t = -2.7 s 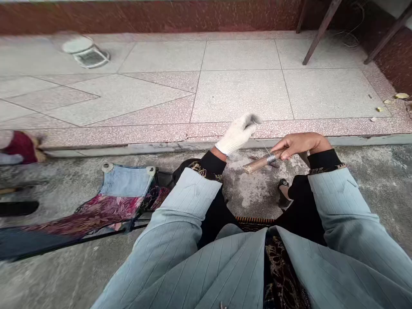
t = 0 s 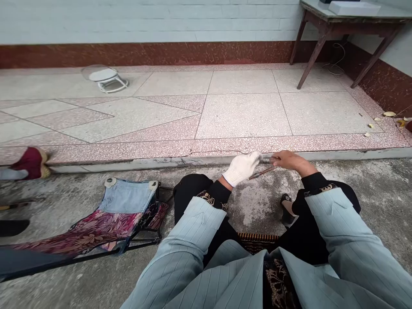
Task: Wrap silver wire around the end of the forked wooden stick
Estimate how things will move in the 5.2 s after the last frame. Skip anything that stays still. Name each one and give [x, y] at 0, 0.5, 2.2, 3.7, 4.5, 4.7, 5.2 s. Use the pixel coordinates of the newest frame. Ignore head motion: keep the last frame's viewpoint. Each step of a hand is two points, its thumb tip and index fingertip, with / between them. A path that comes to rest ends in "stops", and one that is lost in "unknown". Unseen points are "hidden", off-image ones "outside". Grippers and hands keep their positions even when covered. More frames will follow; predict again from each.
forked wooden stick: [274, 160] [278, 147] [274, 175] [276, 148] [276, 151] [277, 142] [271, 179]
silver wire: [265, 160] [271, 139] [268, 174] [268, 141] [273, 149] [272, 135] [265, 181]
left hand: [258, 161]/[259, 160] [244, 150]/[247, 144] [255, 165]/[258, 162] [254, 159]/[256, 156] [248, 155]/[251, 152] [254, 159]/[257, 155] [254, 162]/[259, 156]
right hand: [274, 166]/[272, 165] [278, 147]/[274, 146] [274, 179]/[272, 178] [272, 148]/[272, 148] [278, 156]/[269, 153] [274, 140]/[273, 141] [277, 186]/[266, 184]

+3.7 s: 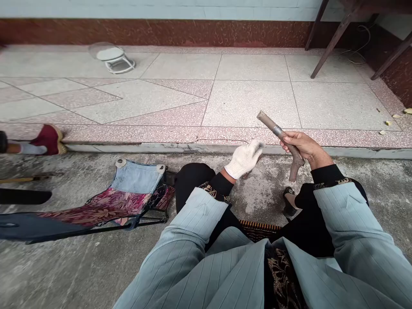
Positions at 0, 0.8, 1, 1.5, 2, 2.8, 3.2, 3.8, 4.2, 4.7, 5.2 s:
forked wooden stick: [285, 140] [286, 143] [286, 133] [277, 171] [287, 136] [281, 172] [290, 136] [288, 149] [284, 143] [282, 151] [278, 173]
silver wire: [277, 132] [282, 140] [282, 125] [271, 172] [280, 129] [274, 173] [284, 129] [283, 147] [275, 141] [270, 147] [274, 175]
left hand: [261, 150]/[262, 147] [255, 145]/[258, 142] [261, 150]/[264, 145] [260, 153]/[266, 146] [257, 148]/[259, 143] [260, 151]/[265, 146] [261, 151]/[265, 146] [262, 153]/[266, 149] [267, 160]/[270, 156] [254, 164]/[254, 162] [263, 173]/[266, 168]
right hand: [281, 139]/[280, 139] [288, 148]/[277, 145] [284, 131]/[282, 132] [283, 179]/[272, 176] [285, 137]/[284, 138] [288, 178]/[275, 176] [283, 135]/[284, 136] [287, 157]/[280, 155] [280, 148]/[278, 146] [283, 157]/[275, 155] [282, 175]/[281, 175]

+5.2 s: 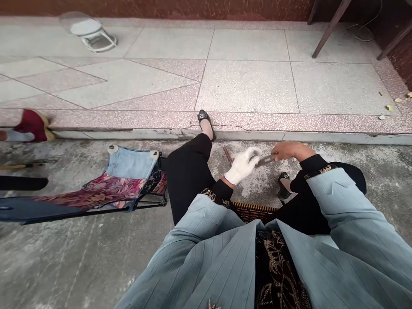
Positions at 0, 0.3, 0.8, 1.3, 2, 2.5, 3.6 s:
forked wooden stick: [272, 158] [269, 143] [274, 136] [269, 140] [273, 137] [273, 152] [269, 152]
silver wire: [267, 160] [264, 142] [266, 135] [266, 136] [266, 137] [269, 153] [265, 153]
left hand: [256, 158]/[259, 153] [249, 149]/[249, 147] [257, 157]/[259, 153] unknown
right hand: [276, 160]/[274, 160] [271, 149]/[263, 147] [272, 141]/[270, 140] [272, 147]/[265, 145] [274, 142]/[273, 141] [277, 160]/[267, 159] [274, 159]/[264, 157]

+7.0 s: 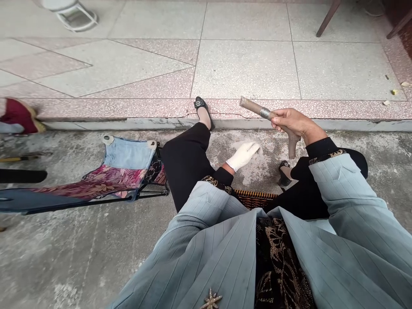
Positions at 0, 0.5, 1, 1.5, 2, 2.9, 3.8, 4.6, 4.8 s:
forked wooden stick: [272, 117] [268, 130] [271, 122] [269, 126] [268, 136] [270, 151] [268, 141] [271, 121] [272, 126]
silver wire: [265, 113] [262, 131] [265, 120] [262, 125] [262, 137] [266, 153] [262, 143] [264, 118] [266, 126]
left hand: [259, 143]/[259, 153] [261, 149]/[258, 156] [258, 140]/[259, 153] [262, 149]/[259, 157] [256, 139]/[257, 150] [262, 152]/[258, 158] [257, 146]/[254, 153] [263, 145]/[259, 155] [262, 148]/[258, 157]
right hand: [268, 123]/[267, 124] [270, 135]/[268, 133] [271, 129]/[267, 128] [269, 131]/[266, 130] [271, 143]/[261, 142] [274, 154]/[272, 153] [271, 146]/[268, 145] [267, 126]/[269, 125] [272, 134]/[272, 131]

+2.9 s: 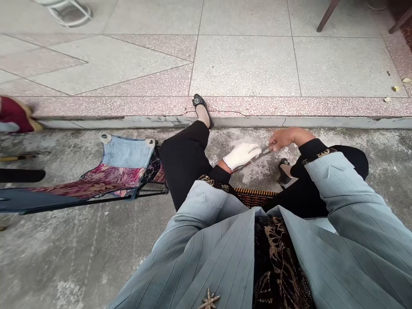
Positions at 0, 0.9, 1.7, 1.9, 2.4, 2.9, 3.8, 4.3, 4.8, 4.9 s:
forked wooden stick: [269, 149] [267, 139] [271, 119] [271, 124] [272, 120] [269, 135] [277, 112] [271, 155] [268, 138] [268, 137]
silver wire: [265, 151] [262, 141] [263, 116] [265, 124] [265, 118] [262, 137] [270, 109] [267, 157] [263, 140] [262, 136]
left hand: [261, 150]/[257, 156] [256, 145]/[254, 151] [262, 144]/[258, 154] [262, 147]/[258, 155] [256, 141]/[255, 149] [259, 149]/[256, 154] [261, 145]/[260, 152] [256, 146]/[254, 151] unknown
right hand: [274, 153]/[272, 151] [270, 145]/[268, 143] [266, 124]/[268, 123] [271, 132]/[272, 129] [271, 129]/[265, 125] [271, 141]/[268, 139] [272, 116]/[273, 115] [277, 156]/[274, 155] [266, 143]/[267, 144] [266, 141]/[270, 142]

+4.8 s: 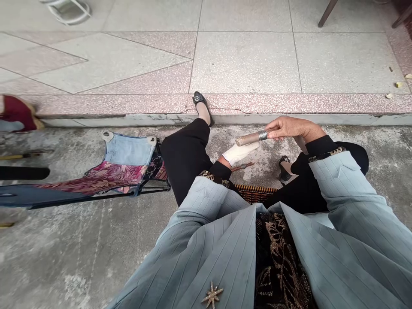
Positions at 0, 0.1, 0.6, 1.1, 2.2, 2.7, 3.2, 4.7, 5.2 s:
forked wooden stick: [268, 135] [268, 133] [270, 126] [267, 153] [271, 147] [274, 118] [269, 133] [268, 155] [269, 130]
silver wire: [263, 136] [262, 133] [265, 126] [265, 154] [268, 148] [269, 117] [264, 133] [265, 156] [263, 130]
right hand: [266, 139]/[267, 140] [266, 137]/[269, 138] [267, 129]/[267, 127] [270, 157]/[267, 157] [270, 151]/[277, 150] [269, 121]/[274, 125] [266, 136]/[270, 137] [270, 160]/[272, 159] [262, 134]/[268, 137]

